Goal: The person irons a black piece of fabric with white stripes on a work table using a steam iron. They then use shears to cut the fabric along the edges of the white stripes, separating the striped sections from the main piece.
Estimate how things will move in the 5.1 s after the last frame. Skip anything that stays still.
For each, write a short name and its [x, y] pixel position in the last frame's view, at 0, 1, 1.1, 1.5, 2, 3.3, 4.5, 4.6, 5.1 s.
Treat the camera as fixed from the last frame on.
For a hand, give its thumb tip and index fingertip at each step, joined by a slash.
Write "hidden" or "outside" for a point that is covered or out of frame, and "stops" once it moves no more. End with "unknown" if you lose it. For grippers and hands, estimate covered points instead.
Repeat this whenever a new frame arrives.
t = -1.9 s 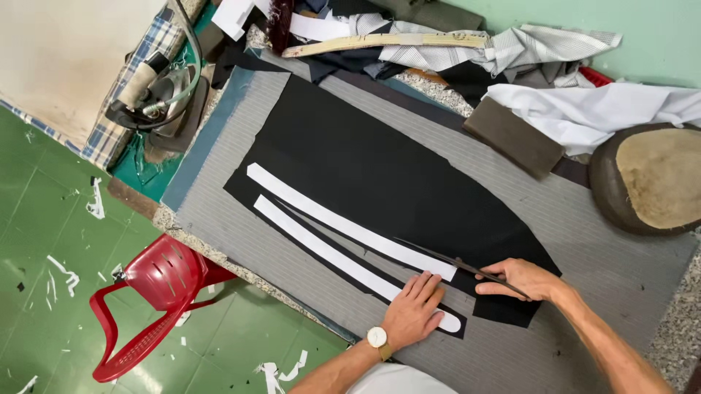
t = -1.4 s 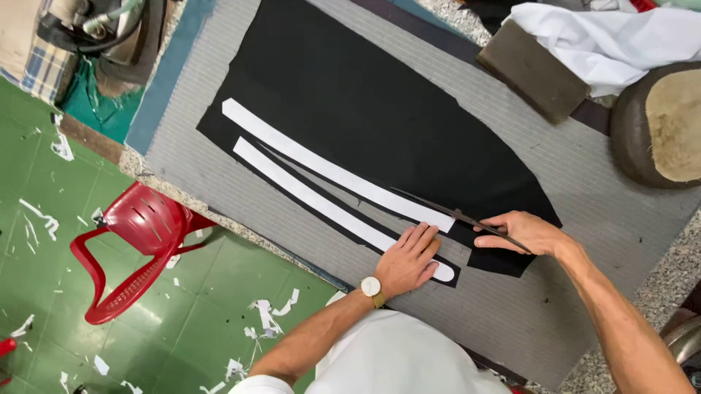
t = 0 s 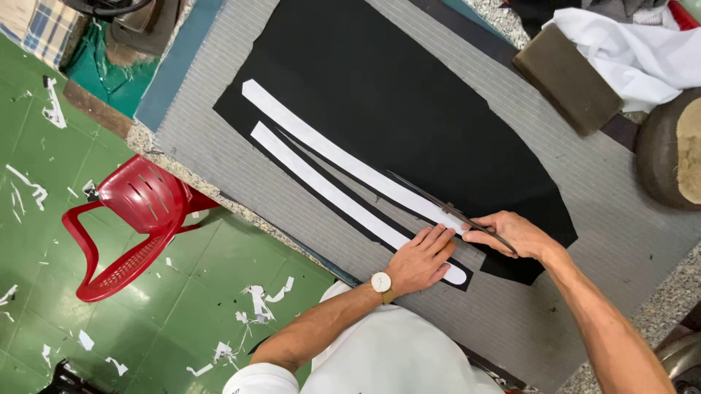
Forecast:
large tailor's shears: [455, 212] [414, 189] [412, 187] [400, 178] [380, 169] [322, 133] [293, 112] [318, 121] [483, 258]
black strip with round-ended white stripe: [343, 202] [343, 202] [343, 202] [343, 202] [343, 202] [343, 202] [343, 202] [343, 202] [358, 218]
left hand: [452, 267]/[456, 244] [448, 265]/[454, 245] [449, 264]/[455, 245] [447, 264]/[454, 245] [445, 264]/[451, 246] [288, 150]/[277, 118] [276, 140]/[270, 111] [276, 141]/[275, 117] [292, 163]/[301, 144]
right hand: [466, 241]/[464, 234] [422, 212]/[428, 204] [418, 207]/[424, 200] [407, 202]/[414, 196] [383, 189]/[394, 188] [323, 149]/[338, 162] [298, 132]/[308, 143] [329, 152]/[332, 153] [477, 292]/[472, 275]

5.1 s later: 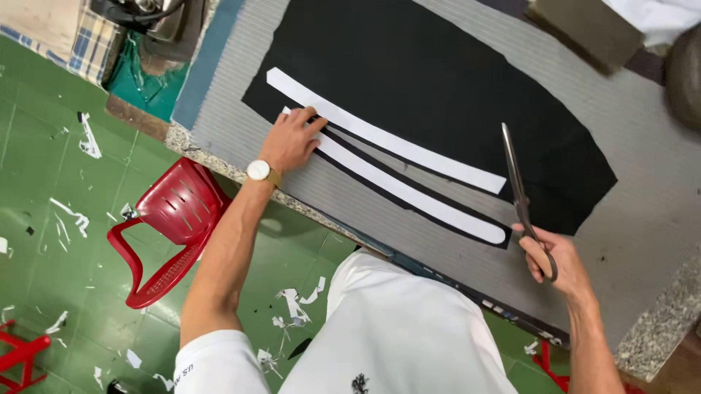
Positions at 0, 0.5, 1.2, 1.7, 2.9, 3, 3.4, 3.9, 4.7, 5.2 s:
large tailor's shears: [521, 206] [509, 212] [473, 188] [462, 204] [485, 251] [488, 255] [476, 257] [455, 249] [465, 257] [465, 258]
black strip with round-ended white stripe: [389, 184] [390, 197] [277, 176] [116, 129] [303, 172] [307, 172] [318, 173] stops
left hand: [318, 141]/[325, 121] [312, 155]/[309, 150] [253, 175]/[262, 184] [235, 144]/[249, 148] [414, 232]/[419, 237] [416, 231]/[422, 235] [419, 235]/[421, 238] stops
right hand: [520, 239]/[511, 226] [507, 244]/[494, 235] [474, 218]/[462, 211] [466, 238]/[458, 223] [508, 276]/[495, 267] [512, 279]/[500, 271] [500, 285]/[490, 273] [476, 277]/[469, 261] [491, 286]/[482, 273] [487, 288]/[483, 274]

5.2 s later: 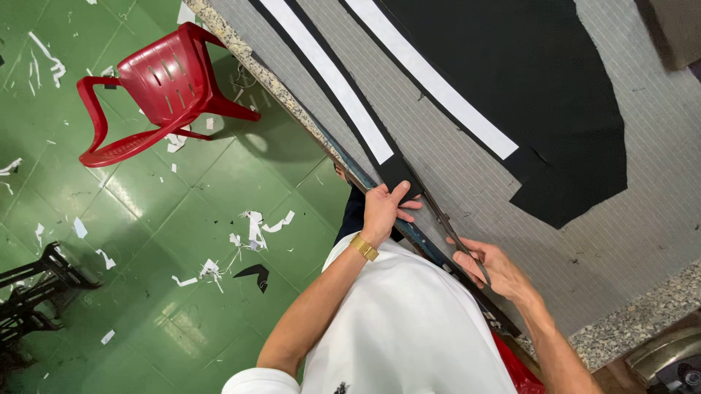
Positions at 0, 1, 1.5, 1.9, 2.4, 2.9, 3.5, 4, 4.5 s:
large tailor's shears: [444, 219] [435, 202] [432, 196] [424, 185] [424, 184] [422, 181] [411, 165] [405, 154] [398, 149]
black strip with round-ended white stripe: [328, 71] [324, 66] [324, 66] [322, 65] [325, 63] [324, 64] [317, 55] stops
left hand: [406, 186]/[409, 191] [408, 184]/[411, 190] [409, 184]/[413, 190] [409, 185]/[412, 190] [396, 177]/[399, 185] stops
right hand: [455, 252]/[454, 241] [440, 230]/[441, 223] [438, 224]/[438, 219] [426, 209]/[428, 208] [427, 212]/[429, 208] [429, 207]/[429, 207] [411, 187]/[416, 189] [405, 177]/[414, 180] [395, 172]/[408, 173]

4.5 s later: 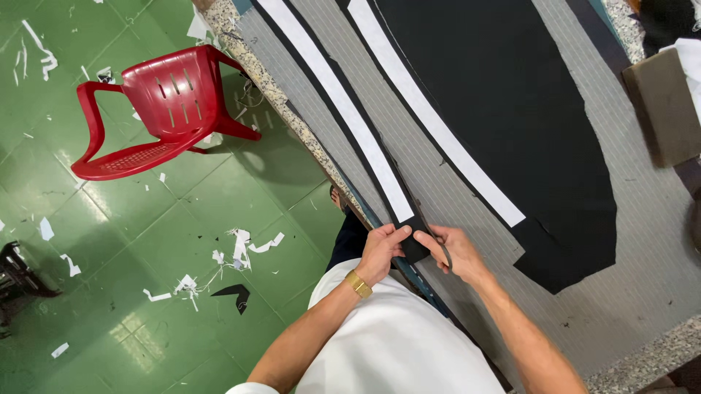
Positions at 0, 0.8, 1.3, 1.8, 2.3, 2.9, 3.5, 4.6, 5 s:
large tailor's shears: [418, 209] [410, 189] [406, 179] [402, 171] [393, 154] [384, 141] [378, 129] [388, 127] [386, 131]
left hand: [409, 230]/[408, 234] [411, 231]/[409, 235] [413, 232]/[411, 236] [414, 233]/[412, 235] [415, 234]/[413, 237] [414, 236]/[412, 238] [415, 235]/[410, 241] [410, 225]/[400, 231] [373, 163]/[376, 171]
right hand: [416, 234]/[424, 231] [409, 214]/[418, 214] [404, 203]/[412, 207] [402, 197]/[408, 202] [389, 179]/[401, 184] [380, 163]/[393, 171] [372, 151]/[379, 157] [398, 155]/[403, 168] [394, 153]/[398, 161]

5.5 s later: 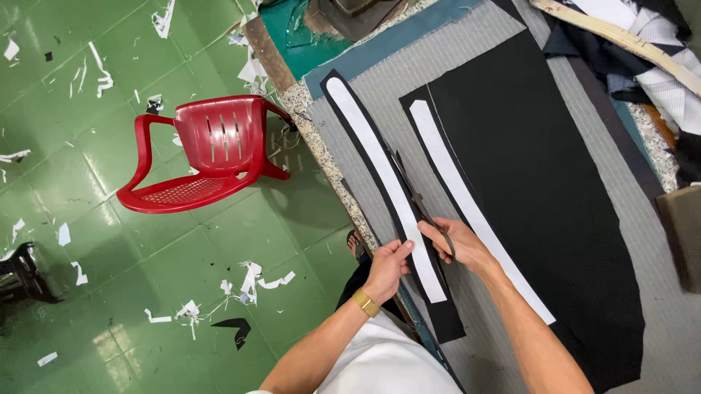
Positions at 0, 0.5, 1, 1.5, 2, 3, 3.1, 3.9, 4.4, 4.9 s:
large tailor's shears: [417, 202] [415, 196] [407, 182] [404, 175] [395, 157] [403, 170] [405, 173] [388, 145] [398, 143] [532, 287]
black strip with round-ended white stripe: [392, 186] [393, 186] [395, 188] [395, 187] [395, 187] [395, 192] [394, 192] [394, 194] [395, 196] [393, 205]
left hand: [412, 242]/[414, 247] [413, 243]/[416, 248] [413, 244]/[416, 249] [413, 244]/[417, 249] [415, 244]/[411, 254] [393, 212]/[397, 222] [392, 211]/[396, 218] [393, 211]/[396, 218] [395, 214]/[398, 220] [392, 177]/[389, 166]
right hand: [418, 223]/[423, 228] [412, 218]/[416, 223] [406, 204]/[414, 212] [405, 199]/[412, 206] [394, 182]/[399, 190] [414, 195]/[420, 203] [417, 197]/[422, 205] [390, 167]/[400, 178] [396, 168]/[403, 174] [511, 309]/[503, 294]

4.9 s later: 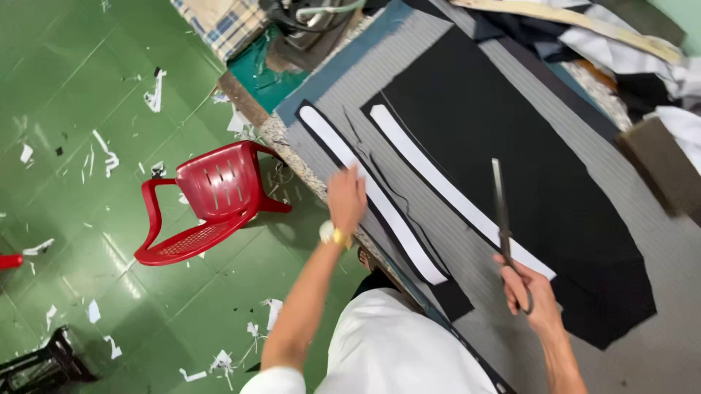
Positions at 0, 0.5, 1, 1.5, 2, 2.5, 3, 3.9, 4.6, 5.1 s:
large tailor's shears: [505, 239] [627, 355] outside outside [685, 378] outside outside stops
long black fabric scrap: [644, 91] [644, 91] [644, 91] [644, 91] [644, 91] [644, 91] [644, 91] [624, 89] outside outside
thin black fabric trimming: [389, 186] [453, 259] [470, 275] [351, 294] hidden hidden hidden hidden hidden hidden
left hand: [365, 177]/[360, 169] [420, 230]/[419, 214] [457, 271]/[455, 275] [314, 278]/[314, 275] [466, 248]/[477, 216] [455, 193]/[464, 163] [456, 137]/[460, 113] [487, 135]/[489, 111] stops
right hand: [502, 269]/[494, 258] [566, 343]/[550, 326] [565, 349]/[550, 335] [550, 363]/[549, 352] [535, 353]/[533, 346] [598, 361]/[601, 372] [615, 341]/[632, 345] [624, 107]/[625, 109] outside outside

